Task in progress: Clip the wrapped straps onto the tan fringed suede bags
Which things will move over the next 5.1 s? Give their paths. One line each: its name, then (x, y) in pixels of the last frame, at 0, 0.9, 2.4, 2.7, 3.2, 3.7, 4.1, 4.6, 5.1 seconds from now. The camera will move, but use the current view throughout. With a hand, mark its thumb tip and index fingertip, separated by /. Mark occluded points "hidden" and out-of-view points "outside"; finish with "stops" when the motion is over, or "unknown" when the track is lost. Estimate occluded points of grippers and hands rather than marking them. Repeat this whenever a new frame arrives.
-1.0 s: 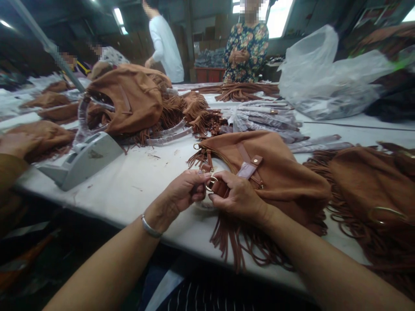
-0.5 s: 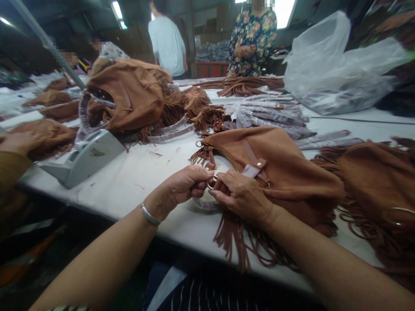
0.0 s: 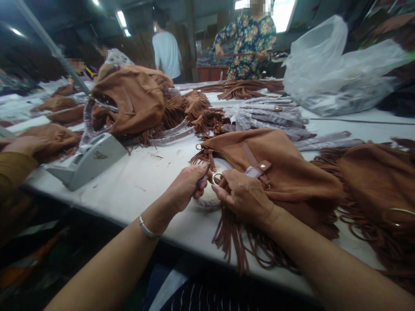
tan fringed suede bag: (280, 177) (278, 178) (284, 185) (285, 184) (287, 185) (288, 185) (292, 185) (296, 185) (291, 180)
plastic-wrapped brown strap: (201, 190) (200, 181) (205, 178) (205, 177) (205, 175) (206, 176) (209, 178) (200, 193) (194, 189)
left hand: (211, 165)/(210, 177) (211, 187)/(203, 195) (210, 189)/(207, 192) (211, 187)/(209, 189) (210, 188)/(210, 191) (218, 186)/(218, 184) (220, 187)/(215, 194) (226, 191)/(219, 195) (220, 182)/(213, 187)
right hand: (215, 186)/(221, 184) (219, 184)/(227, 181) (223, 185)/(228, 185) (223, 183)/(228, 184) (223, 182)/(228, 182) (229, 182)/(227, 179) (221, 193)/(224, 181) (226, 208)/(223, 200) (218, 193)/(225, 191)

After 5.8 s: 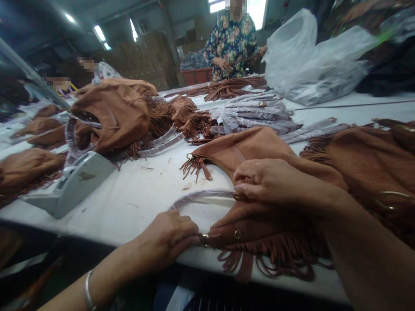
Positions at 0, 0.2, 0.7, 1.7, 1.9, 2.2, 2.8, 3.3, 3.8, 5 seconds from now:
tan fringed suede bag: (269, 199) (273, 203) (279, 201) (260, 175) (269, 177) (273, 176) (271, 177) (270, 178) (269, 175) (269, 172)
plastic-wrapped brown strap: (182, 201) (185, 200) (171, 207) (169, 210) (174, 211) (182, 219) (187, 221) (179, 224) (184, 220) (178, 217)
left hand: (198, 239)/(195, 245) (205, 210)/(204, 210) (234, 160)/(232, 168) (172, 152)/(174, 157) (175, 152)/(179, 155) (183, 151)/(188, 159) (192, 157)/(192, 161) (193, 159)/(188, 163) (191, 152)/(189, 161) (192, 154)/(187, 161)
right hand: (237, 184)/(240, 186) (241, 197)/(249, 201) (247, 149)/(246, 161) (195, 151)/(198, 154) (193, 150)/(195, 156) (197, 160)/(200, 162) (199, 160)/(202, 162) (197, 169)/(196, 171) (199, 156)/(202, 163) (189, 161)/(198, 168)

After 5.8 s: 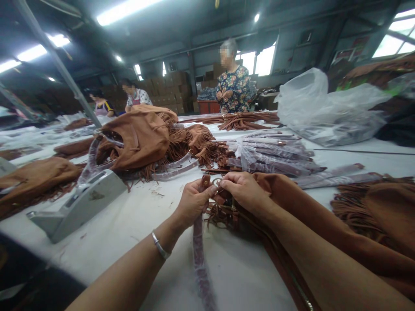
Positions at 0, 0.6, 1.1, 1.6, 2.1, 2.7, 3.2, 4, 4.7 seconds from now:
tan fringed suede bag: (314, 232) (315, 228) (322, 236) (294, 218) (273, 205) (301, 232) (305, 241) (301, 238) (308, 244)
plastic-wrapped brown strap: (200, 263) (204, 262) (205, 264) (199, 266) (195, 245) (181, 300) outside (197, 310) (168, 259)
left hand: (219, 186)/(216, 189) (223, 186)/(220, 189) (224, 189)/(220, 194) (216, 195)/(213, 199) (211, 195)/(208, 199) (202, 198)/(198, 204) (197, 209)/(197, 219) (202, 217)/(193, 226) (209, 218)/(204, 229)

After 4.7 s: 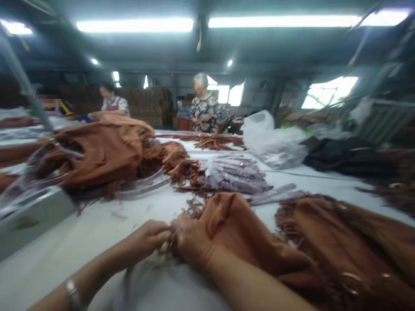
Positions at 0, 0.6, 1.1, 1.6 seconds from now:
tan fringed suede bag: (256, 251) hidden hidden (265, 256)

